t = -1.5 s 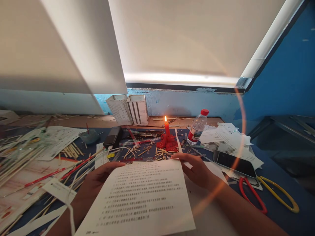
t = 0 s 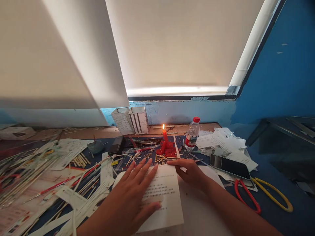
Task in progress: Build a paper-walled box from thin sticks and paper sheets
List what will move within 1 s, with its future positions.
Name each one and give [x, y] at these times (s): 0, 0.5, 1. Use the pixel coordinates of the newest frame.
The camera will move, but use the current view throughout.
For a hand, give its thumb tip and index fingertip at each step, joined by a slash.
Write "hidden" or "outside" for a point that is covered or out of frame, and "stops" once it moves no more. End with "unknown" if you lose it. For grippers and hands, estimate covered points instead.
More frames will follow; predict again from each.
left hand: [155, 205]/[159, 169] [162, 202]/[165, 171] [161, 202]/[166, 171]

